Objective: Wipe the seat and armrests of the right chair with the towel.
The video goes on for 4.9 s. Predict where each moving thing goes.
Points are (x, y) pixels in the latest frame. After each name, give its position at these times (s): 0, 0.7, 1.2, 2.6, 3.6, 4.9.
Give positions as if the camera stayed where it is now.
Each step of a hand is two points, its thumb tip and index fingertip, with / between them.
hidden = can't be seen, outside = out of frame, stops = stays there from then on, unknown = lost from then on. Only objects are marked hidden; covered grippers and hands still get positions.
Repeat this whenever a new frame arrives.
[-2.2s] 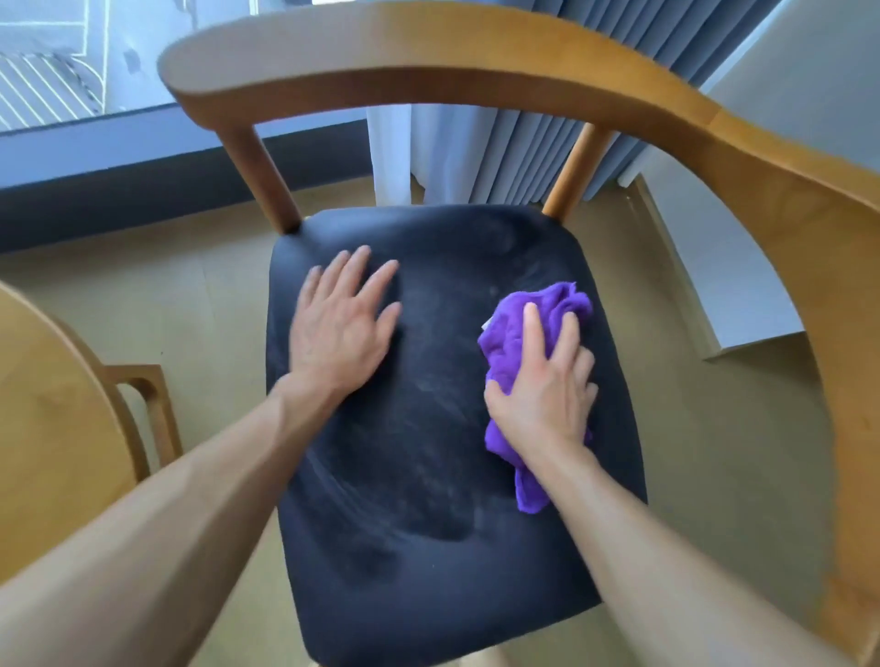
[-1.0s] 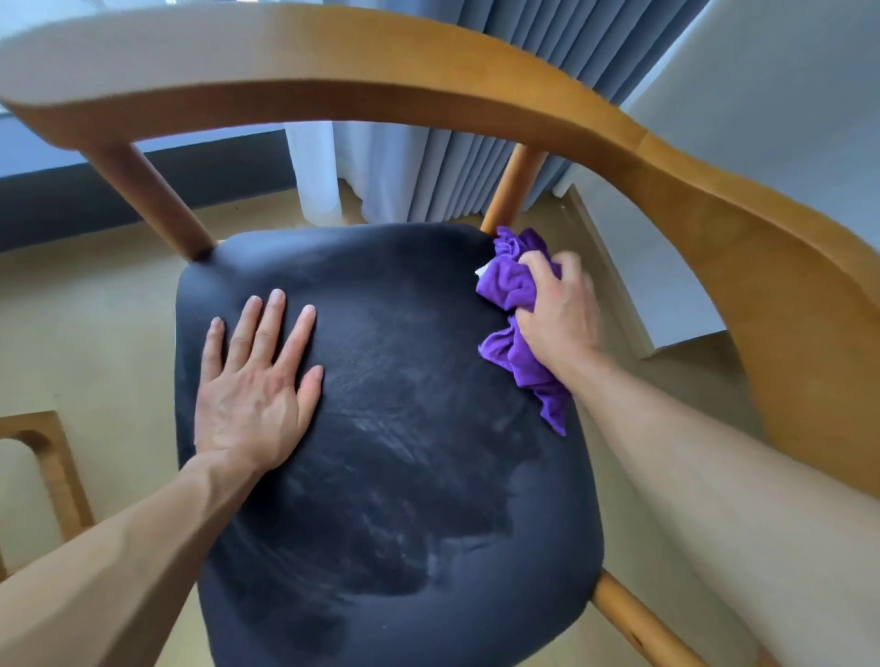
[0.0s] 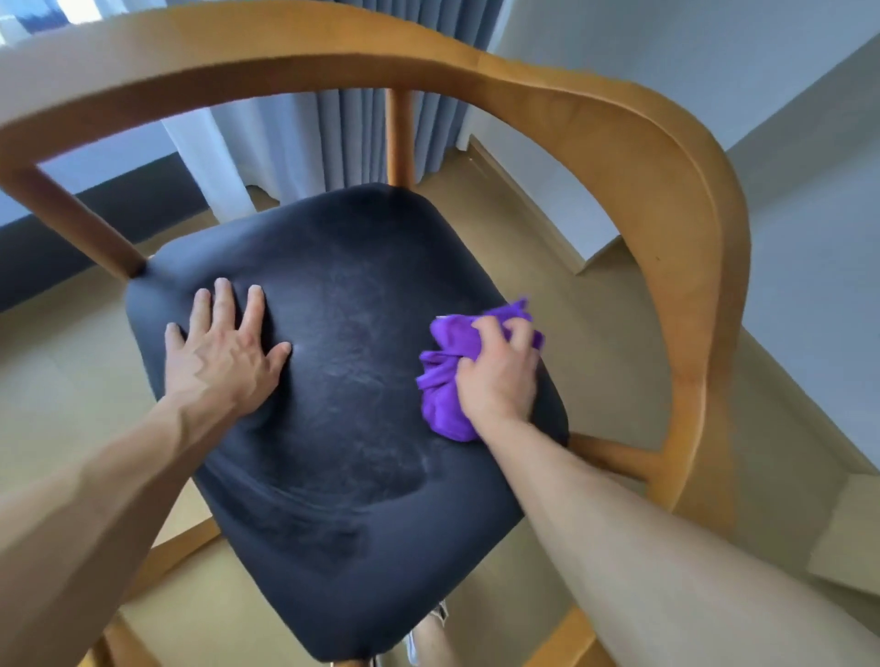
purple towel: (465, 369) (495, 417) (449, 409) (428, 388) (475, 516) (207, 358)
left hand: (288, 337)/(250, 284) (290, 337)/(254, 286) (485, 453)/(485, 388) (445, 444)/(421, 400) (478, 556)/(474, 529) (193, 360)/(193, 341)
right hand: (473, 358)/(474, 327) (497, 412)/(539, 390) (501, 319)/(485, 305) (475, 353)/(451, 331) (438, 377)/(410, 365) (431, 375)/(415, 366)

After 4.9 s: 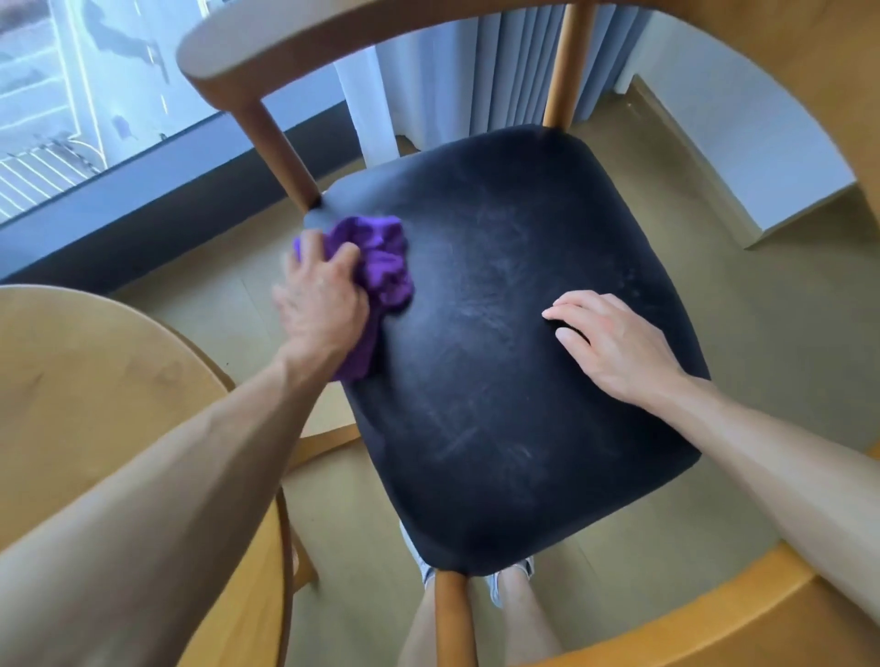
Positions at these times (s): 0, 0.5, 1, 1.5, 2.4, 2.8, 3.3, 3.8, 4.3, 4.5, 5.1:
purple towel: (363, 282) (505, 323) (458, 215) (410, 192) (404, 243) (558, 464) (311, 299) (382, 264) (311, 241) (249, 148) (303, 177)
left hand: (352, 282)/(353, 266) (499, 337)/(510, 313) (477, 230)/(482, 205) (407, 172)/(424, 149) (391, 258)/(415, 253) (593, 499)/(608, 506) (307, 308)/(313, 288) (352, 235)/(333, 208) (245, 248)/(230, 223) (146, 115)/(105, 135) (269, 153)/(276, 163)
right hand: (565, 326)/(548, 316) (576, 330)/(552, 314) (575, 324)/(549, 312) (579, 325)/(556, 317) (619, 305)/(592, 292) (611, 314)/(582, 295) (555, 318)/(540, 302) (386, 292)/(391, 267) (334, 228)/(346, 206) (298, 131)/(304, 102) (317, 150)/(337, 169)

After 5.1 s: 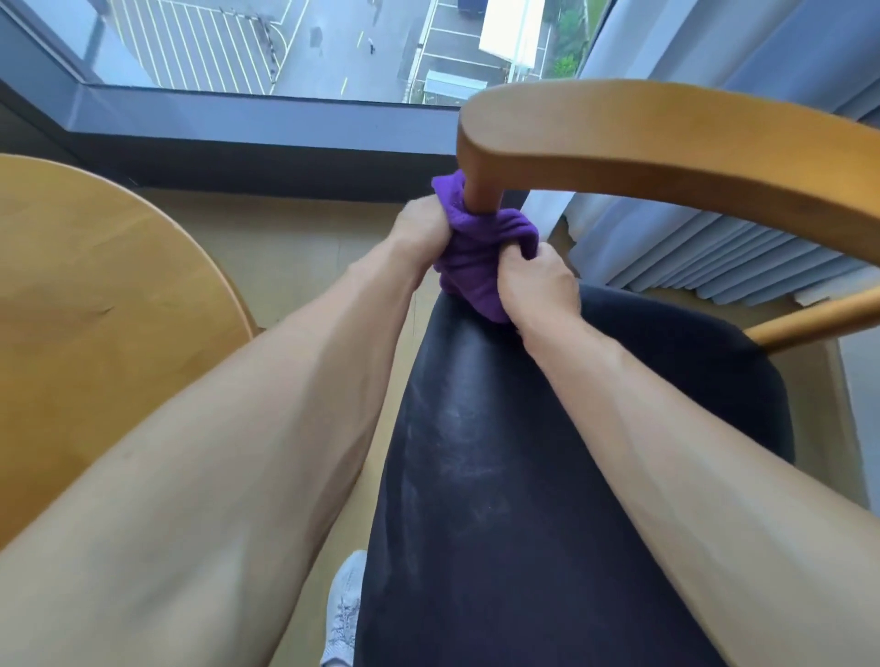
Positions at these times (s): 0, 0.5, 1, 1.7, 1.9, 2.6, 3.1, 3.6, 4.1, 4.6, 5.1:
purple towel: (478, 250) (478, 214) (542, 330) (868, 334) (828, 339) (796, 345) (766, 523) (770, 626) outside outside outside
left hand: (462, 209)/(463, 226) (467, 182)/(471, 194) (510, 323)/(514, 288) (850, 270)/outside (796, 305)/(808, 310) (753, 354)/(765, 350) (698, 502)/(768, 489) (729, 573)/(786, 555) outside outside outside
right hand: (512, 238)/(514, 258) (514, 219)/(507, 196) (574, 352)/(577, 327) (874, 328)/(873, 301) (836, 344)/(858, 319) (820, 375)/(854, 343) (821, 579)/(845, 560) outside outside outside outside

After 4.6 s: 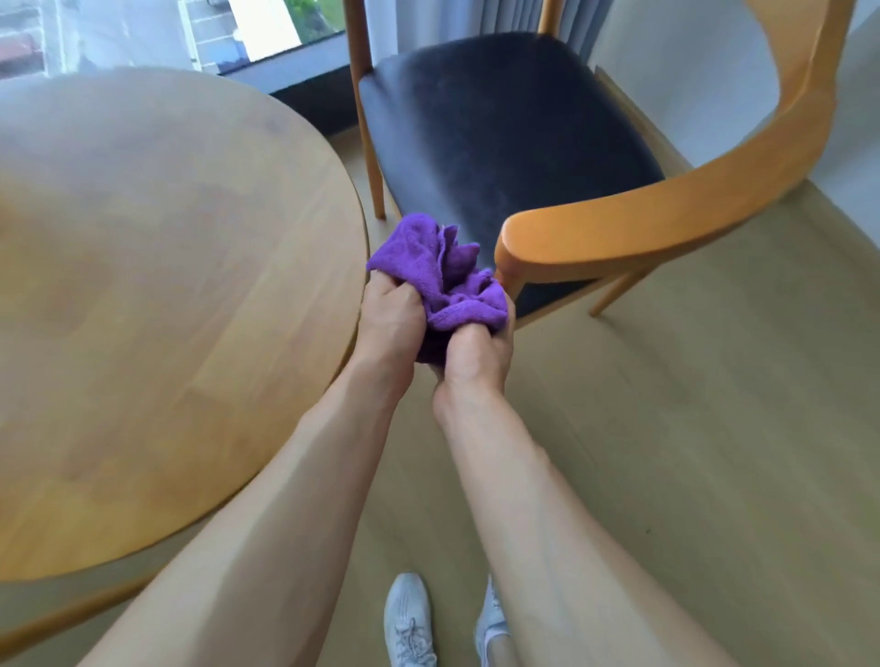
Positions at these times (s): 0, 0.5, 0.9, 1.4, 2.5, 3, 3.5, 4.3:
purple towel: (437, 282) (508, 264) (497, 302) (500, 336) (742, 199) (762, 217) outside (638, 229)
left hand: (440, 267)/(452, 247) (479, 261)/(497, 250) (477, 298)/(491, 298) (484, 322)/(473, 315) (704, 207)/(731, 202) (760, 238)/(767, 224) outside (597, 105)/(591, 154)
right hand: (438, 311)/(468, 275) (524, 284)/(562, 257) (515, 314)/(516, 285) (527, 323)/(528, 319) (742, 213)/(722, 196) (778, 210)/(767, 194) outside (607, 281)/(640, 248)

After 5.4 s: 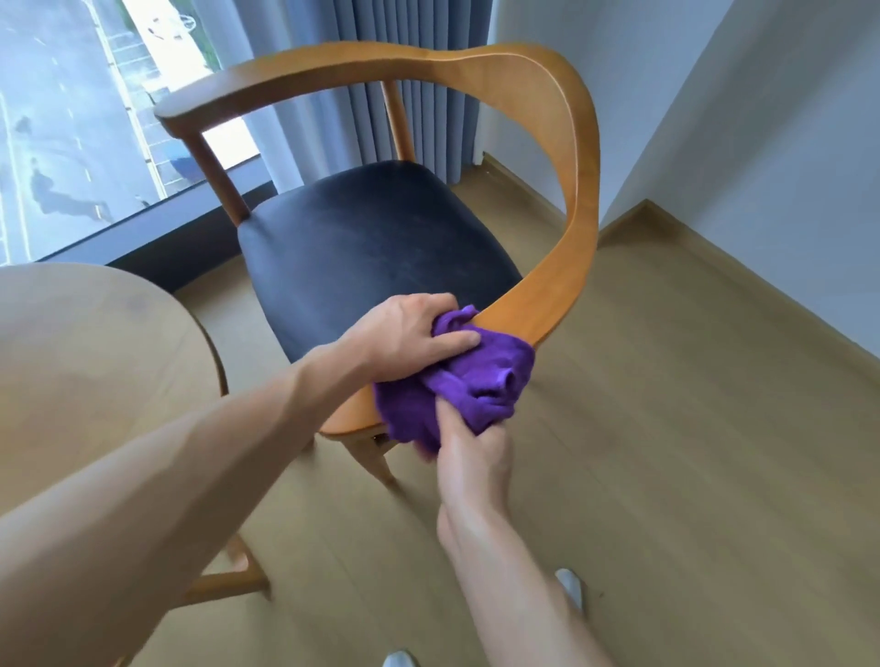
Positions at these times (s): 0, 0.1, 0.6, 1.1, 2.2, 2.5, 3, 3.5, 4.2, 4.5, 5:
purple towel: (457, 378) (416, 395) (404, 402) (561, 303) (581, 242) (590, 191) (542, 69) (557, 52) (448, 63) (382, 64) (255, 91)
left hand: (480, 332)/(448, 336) (441, 352)/(415, 357) (438, 360)/(406, 357) (566, 256)/(533, 270) (574, 192)/(550, 225) (580, 144)/(567, 171) (525, 31)/(496, 54) (542, 47)/(539, 58) (427, 54)/(423, 84) (367, 49)/(342, 82) (229, 75)/(214, 115)
right hand: (439, 390)/(455, 386) (386, 414)/(398, 411) (370, 409)/(383, 412) (562, 309)/(629, 277) (605, 214)/(597, 235) (601, 165)/(596, 179) (539, 31)/(538, 49) (561, 28)/(545, 56) (438, 51)/(436, 64) (372, 43)/(361, 49) (228, 78)/(223, 84)

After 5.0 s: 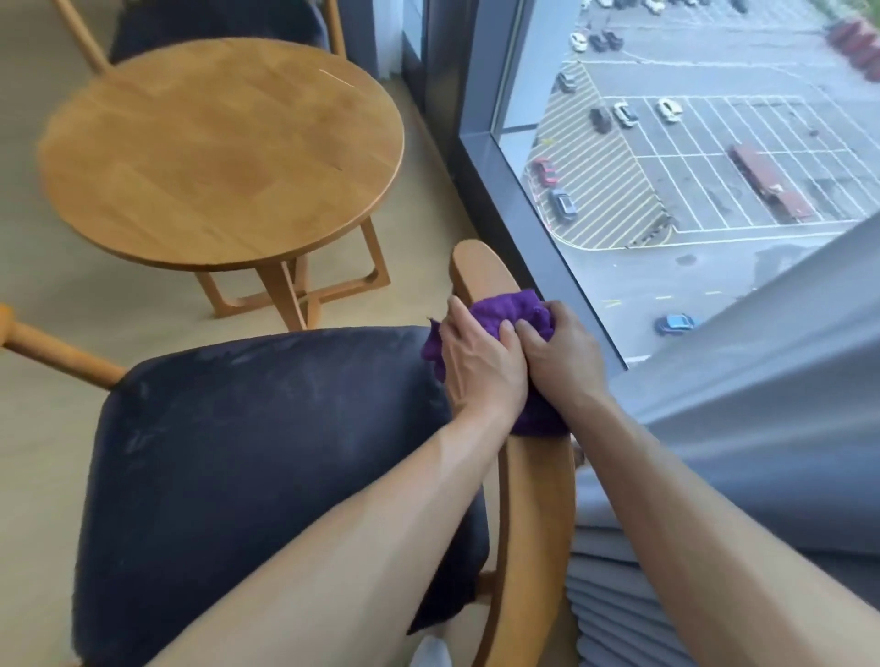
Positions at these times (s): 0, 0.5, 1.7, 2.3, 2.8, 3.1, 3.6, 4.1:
purple towel: (509, 351) (480, 271) (499, 339) (489, 308) (517, 443) (514, 570) outside outside
left hand: (504, 316)/(450, 293) (460, 226)/(449, 248) (512, 324)/(455, 300) (497, 288)/(444, 270) (549, 456)/(488, 404) (541, 594)/(494, 509) outside outside
right hand: (521, 319)/(529, 316) (478, 226)/(478, 249) (528, 331)/(521, 293) (520, 294)/(511, 271) (572, 467)/(574, 433) (561, 605)/(561, 575) outside outside

